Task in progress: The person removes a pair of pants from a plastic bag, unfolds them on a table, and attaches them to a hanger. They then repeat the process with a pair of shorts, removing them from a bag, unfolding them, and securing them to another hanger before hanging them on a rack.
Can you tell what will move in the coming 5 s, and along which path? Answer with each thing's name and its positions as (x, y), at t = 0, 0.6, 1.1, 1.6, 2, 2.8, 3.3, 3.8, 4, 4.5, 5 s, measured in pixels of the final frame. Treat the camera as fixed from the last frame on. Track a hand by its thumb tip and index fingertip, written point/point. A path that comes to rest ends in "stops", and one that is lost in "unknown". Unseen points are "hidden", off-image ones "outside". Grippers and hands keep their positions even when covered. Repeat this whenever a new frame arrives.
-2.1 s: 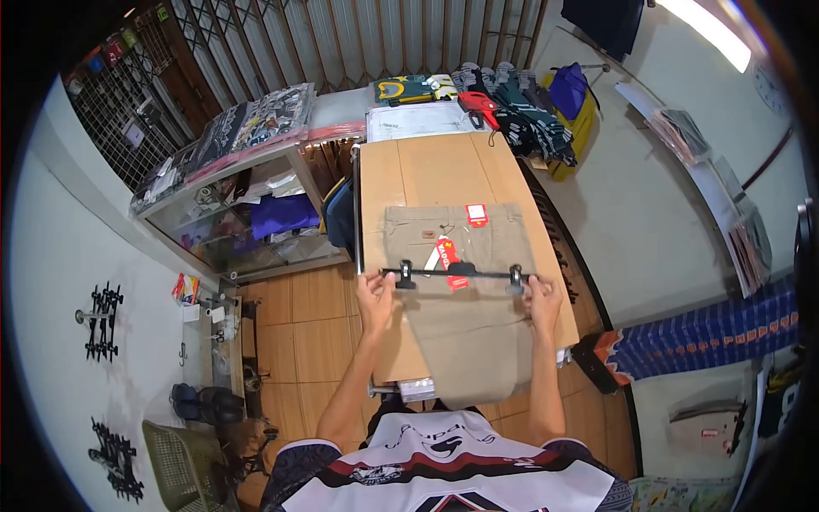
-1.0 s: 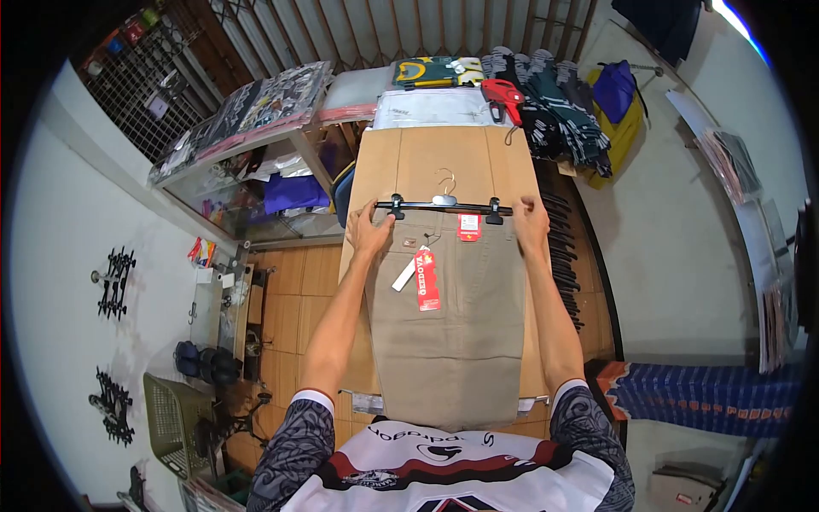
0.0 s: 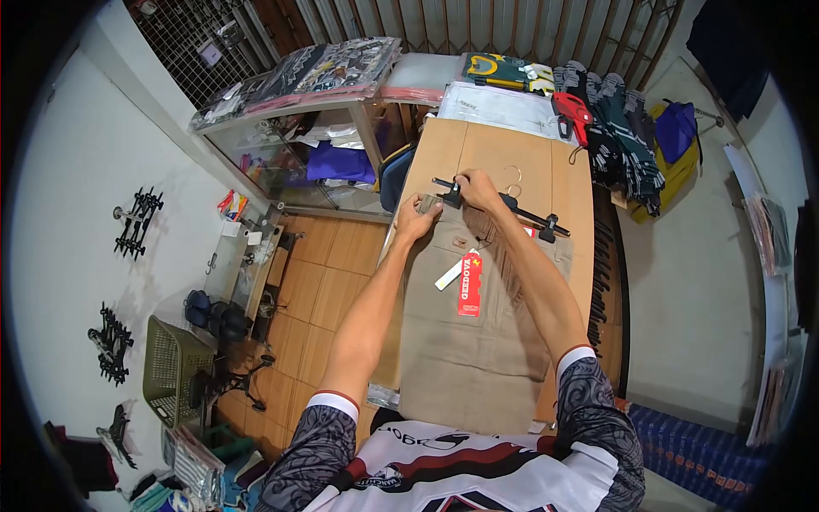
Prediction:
black clip hanger: (505, 205) (505, 206) (505, 215) (505, 213) (510, 215) (509, 204) (507, 211) (517, 220) (513, 217) (528, 281) (499, 486)
khaki shorts with red tags: (476, 320) (477, 317) (475, 315) (473, 312) (468, 313) (472, 313) (471, 314) (470, 315) (477, 319) (479, 344) (461, 444)
left hand: (441, 206)/(430, 201) (438, 203)/(428, 200) (436, 208)/(423, 196) (437, 211)/(419, 192) (549, 209)/(542, 200) (575, 181)/(548, 198) (579, 198)/(555, 211) (552, 228)/(542, 209) (472, 223)/(435, 200) (427, 283)/(428, 269) (388, 486)/(392, 471)
right hand: (455, 179)/(457, 179) (455, 180)/(457, 183) (475, 203)/(481, 189) (548, 253)/(572, 244) (548, 251)/(562, 240) (556, 246)/(558, 247) (563, 245)/(563, 241) (559, 252)/(566, 244) (566, 258)/(571, 248) (585, 350)/(588, 338) outside

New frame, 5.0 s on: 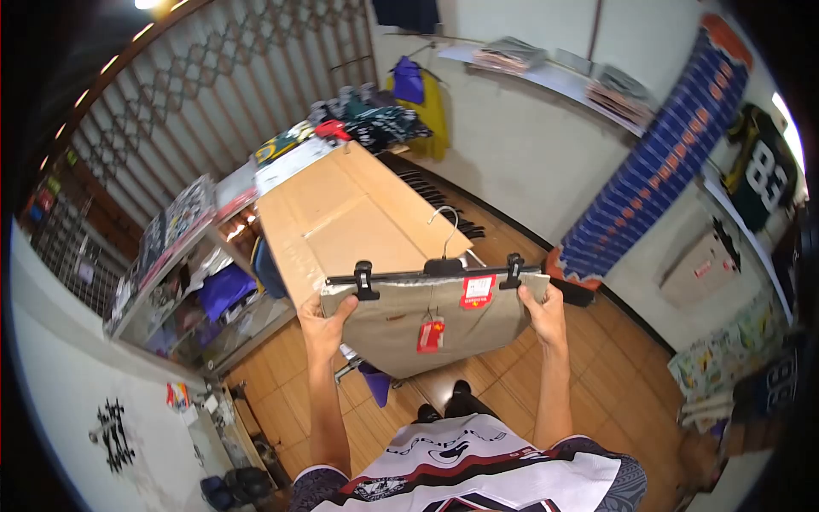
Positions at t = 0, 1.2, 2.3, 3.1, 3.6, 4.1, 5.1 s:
black clip hanger: (443, 269) (711, 378) (738, 277) (725, 260) (722, 251) stops
khaki shorts with red tags: (435, 325) (683, 394) (721, 300) (714, 280) (702, 270) stops
left hand: (356, 298)/(348, 285) (698, 349)/(695, 350) (730, 256)/(727, 259) (718, 243)/(715, 243) (642, 333)/(637, 333) (640, 332)/(636, 338) (583, 347)/(577, 350)
right hand: (521, 288)/(520, 282) (714, 417)/(715, 415) (750, 307)/(749, 307) (741, 284)/(740, 284) (683, 369)/(679, 374) (674, 367)/(673, 367) (633, 332)/(630, 335)

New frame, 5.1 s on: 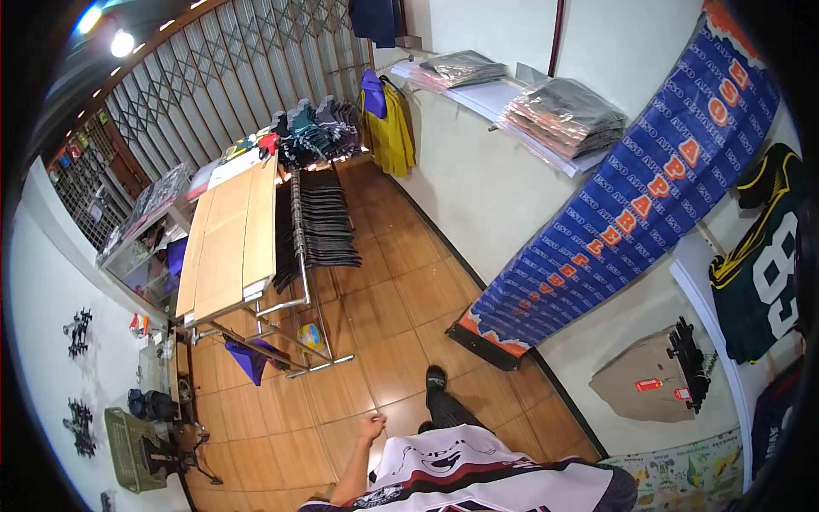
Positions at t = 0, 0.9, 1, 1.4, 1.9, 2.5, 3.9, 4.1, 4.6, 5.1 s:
clear plastic zip bag: (457, 65) (457, 65) (457, 65) (457, 65) (456, 72) (449, 77) (257, 278) (236, 303) (217, 292) (213, 257)
folded black shorts with red logo: (459, 64) (459, 64) (459, 64) (459, 64) (458, 69) (450, 75) (256, 277) (236, 302) (217, 291) (213, 255)
left hand: (386, 415)/(384, 415) (408, 184)/(407, 183) (411, 156)/(411, 154) (419, 74)/(419, 71) (431, 60)/(425, 58) (426, 68)/(428, 62) (235, 305)/(230, 287) (216, 329)/(211, 312) (196, 313)/(191, 301) (197, 279)/(191, 269)
right hand: (499, 428)/(495, 430) (453, 181)/(453, 182) (454, 151)/(455, 151) (459, 78)/(464, 77) (467, 71)/(473, 75) (465, 74)/(473, 68) (279, 269)/(271, 250) (256, 295)/(250, 274) (235, 286)/(232, 266) (228, 254)/(233, 232)

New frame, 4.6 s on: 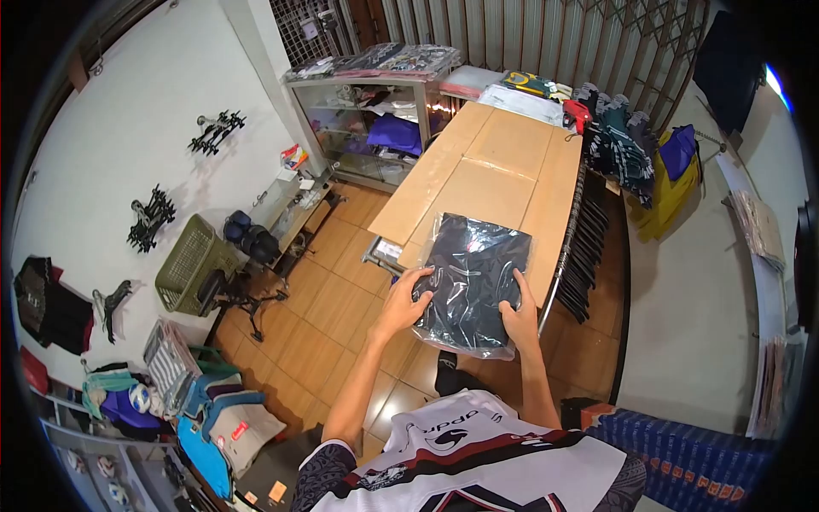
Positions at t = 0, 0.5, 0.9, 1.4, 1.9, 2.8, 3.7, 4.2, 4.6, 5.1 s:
clear plastic zip bag: (472, 284) (475, 210) (483, 191) (479, 190) (473, 195) stops
folded black shorts with red logo: (472, 282) (476, 207) (484, 189) (480, 185) (474, 188) stops
left hand: (430, 294)/(430, 271) (438, 221)/(436, 202) (448, 200)/(447, 183) (448, 212)/(449, 194) (482, 252)/(490, 241) (481, 245)/(488, 236) (488, 242)/(488, 241) (472, 245)/(476, 239) (466, 217)/(470, 210) (447, 223)/(451, 215)
right hand: (505, 305)/(515, 272) (504, 233)/(526, 212) (505, 244)/(529, 239) (496, 259)/(511, 261) (494, 255)/(507, 261) (491, 258)/(501, 260) (493, 251)/(494, 257) (485, 253)/(486, 259) (480, 256)/(482, 261) (465, 252)/(466, 258)

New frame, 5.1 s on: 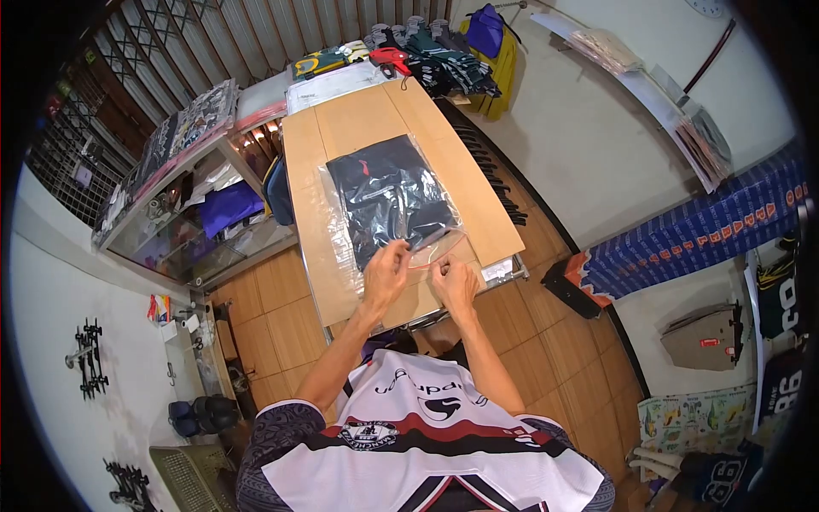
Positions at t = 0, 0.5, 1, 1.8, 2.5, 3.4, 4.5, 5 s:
clear plastic zip bag: (393, 207) (394, 208) (388, 200) (395, 203) (390, 215) (374, 169) (179, 381) (165, 339)
folded black shorts with red logo: (392, 200) (392, 200) (392, 200) (393, 199) (413, 235) (401, 234) (416, 236) (416, 236)
left hand: (406, 255)/(402, 244) (397, 276)/(393, 262) (358, 219)/(351, 207) (358, 187)/(338, 170) (337, 179)/(322, 165) (307, 98)/(308, 103) (127, 396)/(132, 396) (120, 335)/(123, 334)
right hand: (438, 264)/(441, 268) (434, 265)/(439, 270) (434, 269)/(439, 273) (407, 261)/(402, 247) (424, 299)/(420, 281) (412, 298)/(416, 257) (232, 351)/(235, 347) (207, 293)/(208, 290)

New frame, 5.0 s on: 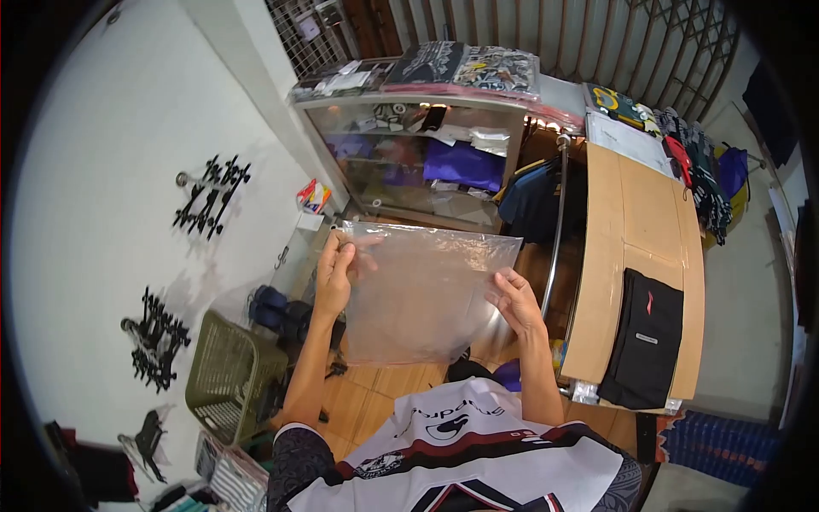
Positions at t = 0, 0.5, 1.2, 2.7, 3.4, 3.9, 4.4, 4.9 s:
clear plastic zip bag: (416, 292) (464, 213) (561, 144) (553, 103) (554, 101) (557, 94) stops
left hand: (348, 243)/(356, 246) (404, 146)/(409, 151) (518, 70)/(520, 73) (543, 59)/(536, 57) (547, 119)/(552, 111) (560, 109)/(565, 102) (496, 151)/(502, 153) (481, 201)/(488, 193)
right hand: (498, 278)/(494, 272) (540, 179)/(532, 183) (613, 109)/(611, 112) (558, 89)/(563, 83) (566, 110)/(575, 103) (560, 117)/(574, 112) (524, 215)/(529, 221) (512, 294)/(511, 294)

